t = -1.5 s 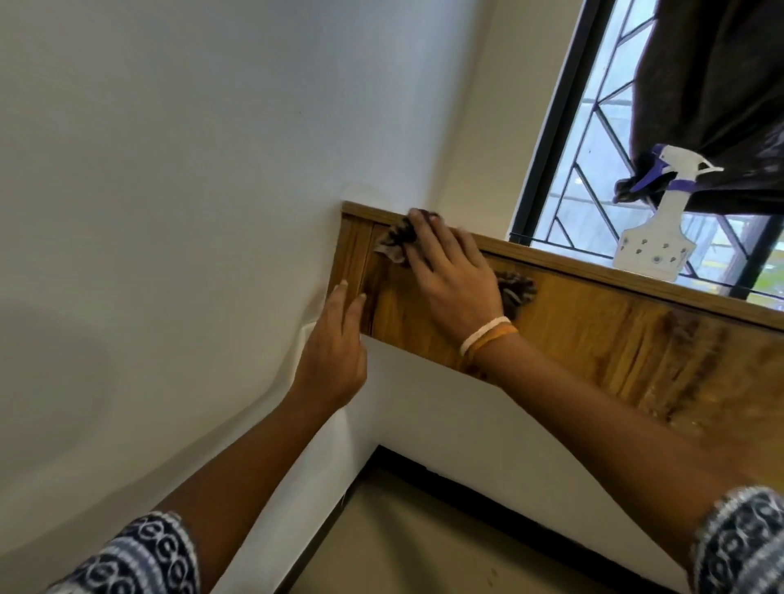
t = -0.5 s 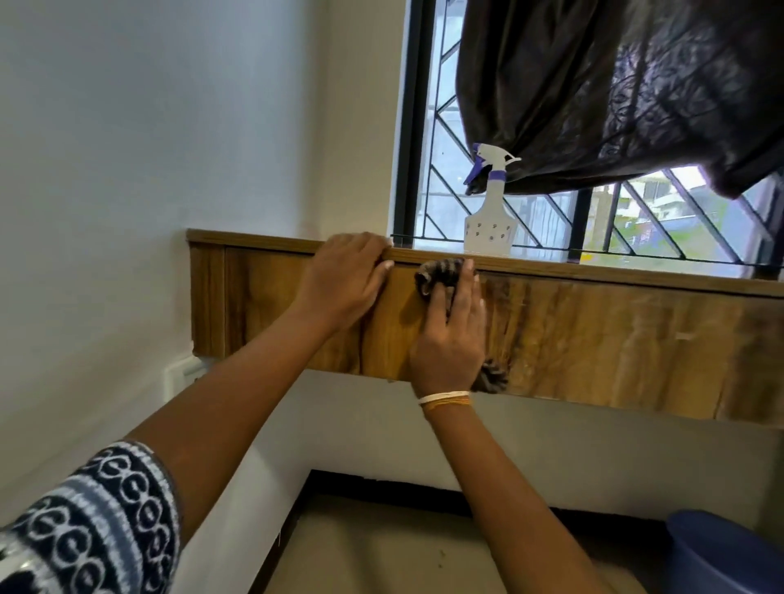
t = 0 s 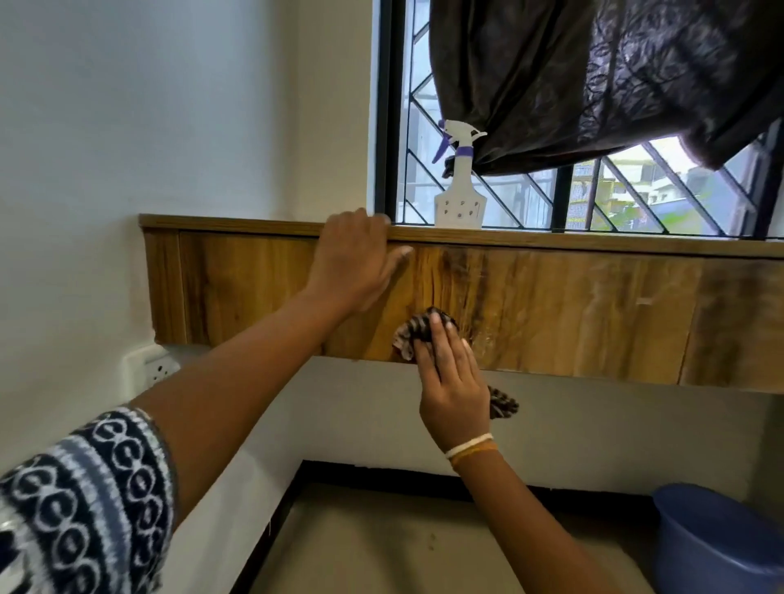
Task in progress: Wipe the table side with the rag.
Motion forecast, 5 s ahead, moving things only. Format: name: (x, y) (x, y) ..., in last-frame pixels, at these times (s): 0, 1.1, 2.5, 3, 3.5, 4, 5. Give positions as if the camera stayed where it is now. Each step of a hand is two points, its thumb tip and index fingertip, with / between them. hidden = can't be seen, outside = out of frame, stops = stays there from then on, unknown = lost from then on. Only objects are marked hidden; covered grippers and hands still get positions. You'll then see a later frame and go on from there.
dark checked rag: (435, 345) (643, 295) (393, 273) (326, 303) (699, 299) (650, 280) outside
left hand: (415, 244)/(388, 234) (429, 228)/(438, 209) (313, 329)/(290, 285) (308, 336)/(289, 298) (528, 340)/(544, 302) (585, 318)/(607, 276) (695, 325)/(743, 295)
right hand: (437, 358)/(425, 333) (625, 286)/(642, 275) (393, 280)/(384, 256) (333, 322)/(327, 295) (673, 314)/(676, 286) (635, 295)/(642, 265) outside

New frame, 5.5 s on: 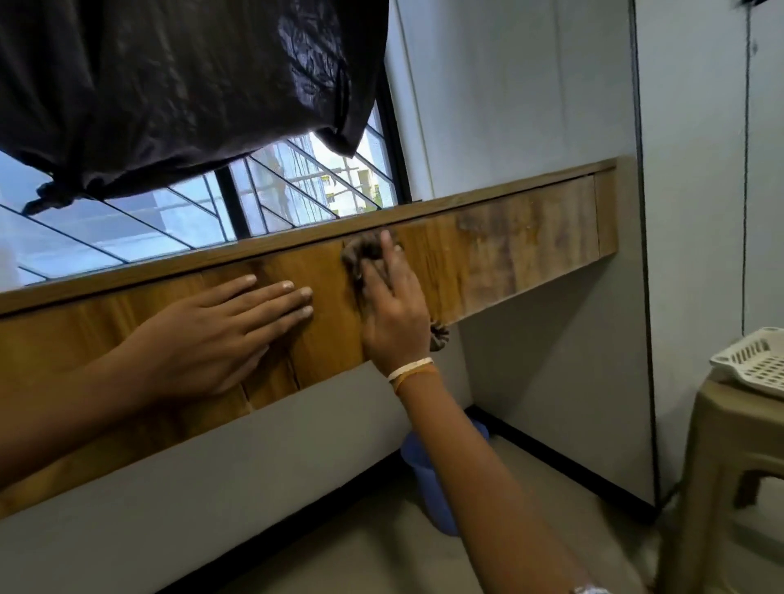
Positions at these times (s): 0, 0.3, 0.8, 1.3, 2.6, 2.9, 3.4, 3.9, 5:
dark checked rag: (374, 263) (490, 241) (377, 252) (311, 250) outside outside outside outside outside
left hand: (266, 341)/(303, 299) (297, 331)/(332, 291) (301, 334)/(332, 296) (270, 346)/(285, 338) outside outside outside outside outside
right hand: (372, 288)/(365, 259) (476, 253)/(479, 237) (373, 268)/(363, 237) (285, 239)/(280, 225) outside outside outside outside outside

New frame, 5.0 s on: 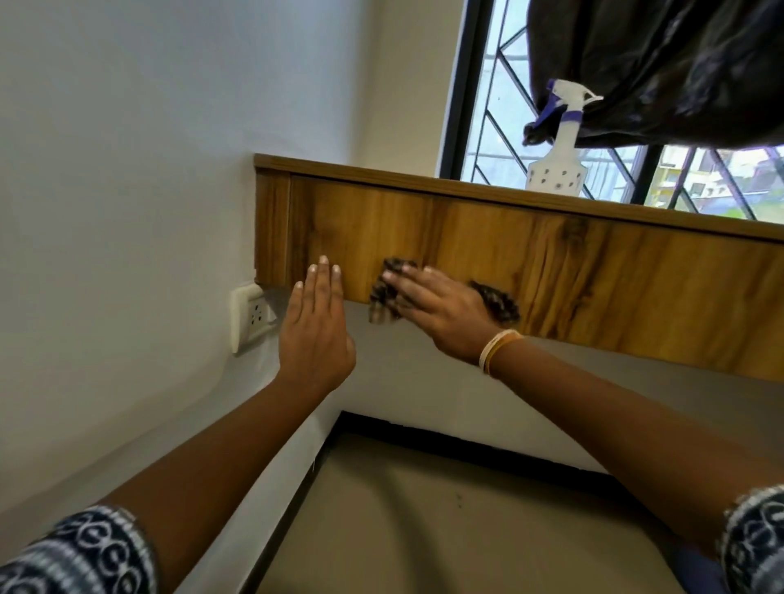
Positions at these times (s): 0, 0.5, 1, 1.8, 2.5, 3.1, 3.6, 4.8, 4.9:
dark checked rag: (423, 294) (493, 262) (572, 308) outside outside outside outside outside outside
left hand: (341, 327)/(328, 267) (396, 340)/(401, 280) (466, 366)/(500, 317) (719, 419)/(760, 372) outside outside outside outside outside
right hand: (414, 302)/(398, 297) (491, 290)/(466, 268) (582, 299)/(563, 273) outside outside outside outside outside outside

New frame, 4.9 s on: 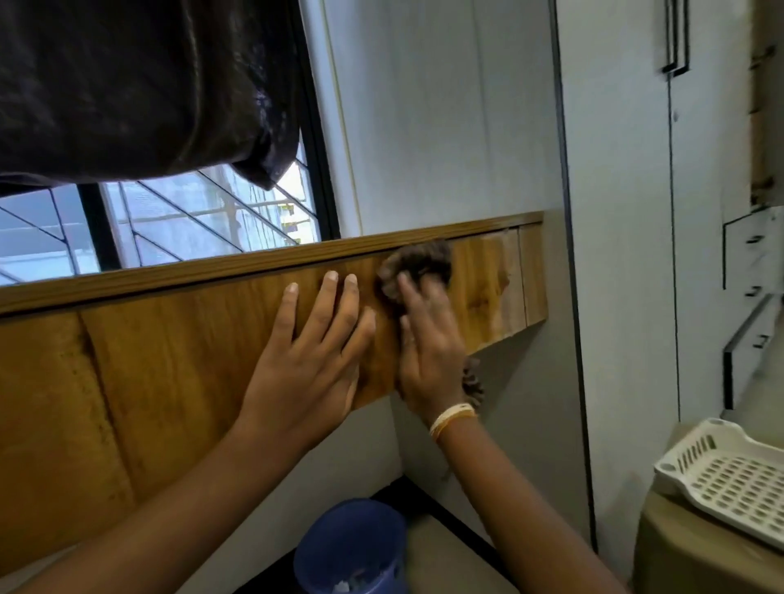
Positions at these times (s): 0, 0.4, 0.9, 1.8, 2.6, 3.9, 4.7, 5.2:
dark checked rag: (419, 282) (536, 234) (529, 273) (443, 340) (476, 271) outside outside hidden
left hand: (359, 348)/(362, 299) (393, 332)/(393, 290) (394, 332)/(394, 289) (372, 347)/(381, 299) (362, 365)/(377, 314) outside/(280, 586) outside unknown
right hand: (415, 312)/(417, 275) (524, 249)/(532, 225) (535, 266)/(550, 239) (447, 319)/(457, 291) (481, 275)/(489, 244) outside outside outside

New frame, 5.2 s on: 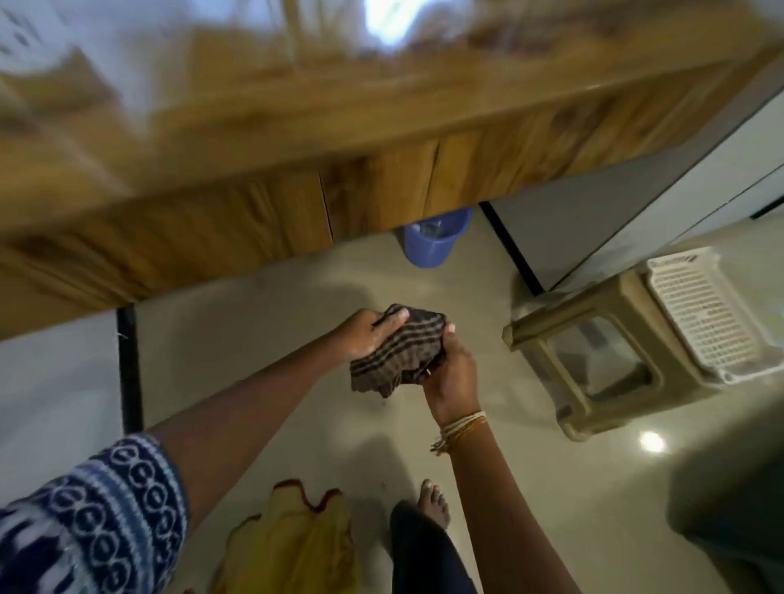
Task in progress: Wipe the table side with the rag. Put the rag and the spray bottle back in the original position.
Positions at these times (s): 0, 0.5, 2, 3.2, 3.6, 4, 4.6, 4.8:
dark checked rag: (399, 349) (417, 319) (105, 138) (33, 147) stops
white and blue spray bottle: (27, 34) (27, 34) (27, 34) (126, 21) (277, 31) (520, 78) outside outside
left hand: (404, 313)/(394, 345) (441, 259)/(408, 282) (43, 28)/(52, 62) outside (153, 1)/outside (467, 84)/(447, 67) outside/(763, 233) outside
right hand: (447, 326)/(421, 326) (496, 265)/(458, 272) (135, 77)/(152, 126) outside outside outside outside outside

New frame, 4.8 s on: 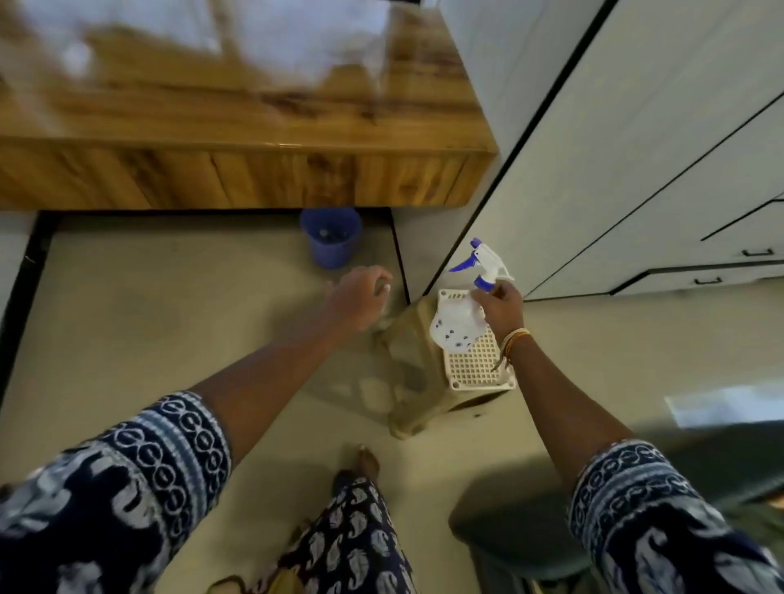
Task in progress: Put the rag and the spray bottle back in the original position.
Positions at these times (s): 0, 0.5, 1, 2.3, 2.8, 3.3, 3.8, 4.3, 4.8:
dark checked rag: outside outside outside outside outside outside (208, 212) (393, 314) (468, 343)
left hand: (390, 285)/(391, 278) (433, 276)/(430, 279) (432, 281)/(430, 285) outside outside outside (188, 224)/(199, 198) (383, 328)/(380, 290) (467, 349)/(458, 324)
right hand: (476, 297)/(486, 300) (483, 301)/(487, 294) (483, 310)/(488, 304) outside outside outside (219, 193)/(214, 196) (410, 301)/(399, 300) (492, 326)/(479, 336)

